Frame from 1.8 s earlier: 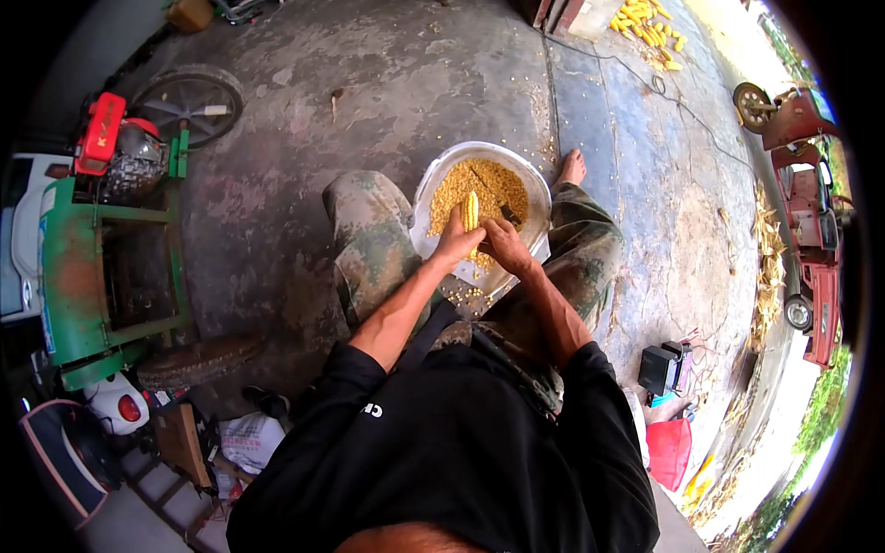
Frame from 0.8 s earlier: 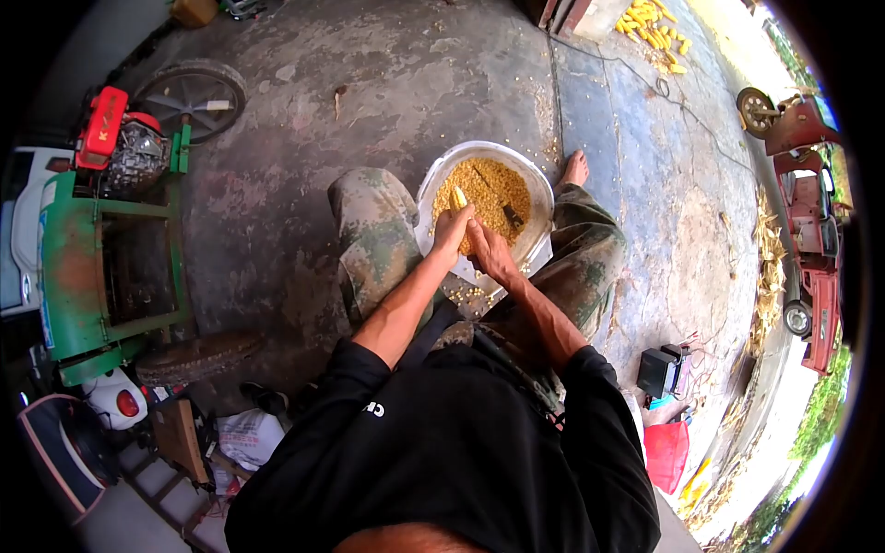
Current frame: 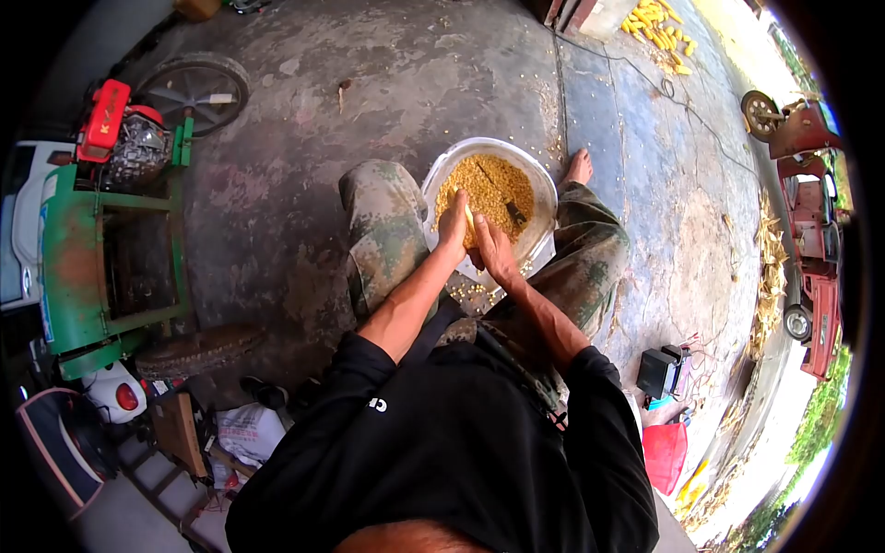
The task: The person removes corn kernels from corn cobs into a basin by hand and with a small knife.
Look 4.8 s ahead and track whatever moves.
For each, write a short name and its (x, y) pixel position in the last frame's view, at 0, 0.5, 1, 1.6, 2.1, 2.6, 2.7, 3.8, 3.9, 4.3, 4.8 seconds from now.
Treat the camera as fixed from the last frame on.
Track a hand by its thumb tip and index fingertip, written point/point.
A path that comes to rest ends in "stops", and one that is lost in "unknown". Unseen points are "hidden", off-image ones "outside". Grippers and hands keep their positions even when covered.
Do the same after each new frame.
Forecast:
yellow corn cob: (467, 223) (472, 230) (469, 231) (466, 224) (463, 213) (479, 222) stops
left hand: (459, 191)/(469, 203) (464, 194)/(472, 210) (462, 194)/(465, 210) (458, 189)/(464, 201) (467, 201)/(470, 206) (493, 222)/(487, 214) (492, 226)/(486, 215) (500, 224)/(494, 220) (499, 224)/(494, 221) (497, 232)/(494, 234) (498, 229)/(498, 232)
right hand: (481, 217)/(471, 232) (482, 219)/(480, 234) (477, 220)/(475, 240) (502, 209)/(488, 215) (514, 206)/(502, 210) (494, 210)/(483, 225) (494, 212)/(483, 227) (503, 211)/(493, 226) stops

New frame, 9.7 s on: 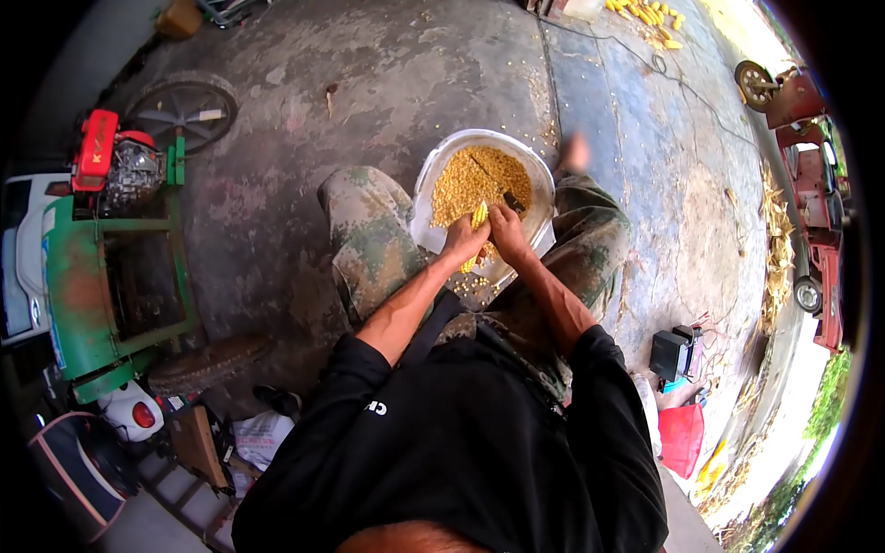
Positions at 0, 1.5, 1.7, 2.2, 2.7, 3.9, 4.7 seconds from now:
left hand: (490, 218)/(486, 224) (464, 194)/(475, 208) (463, 193)/(471, 205) (468, 194)/(472, 206) (458, 188)/(470, 204) (448, 187)/(467, 201) (447, 190)/(460, 211)
right hand: (488, 206)/(482, 206) (494, 203)/(481, 223) (473, 215)/(465, 240) (475, 221)/(468, 223) (484, 212)/(469, 239) (478, 214)/(469, 247) (471, 215)/(468, 245)

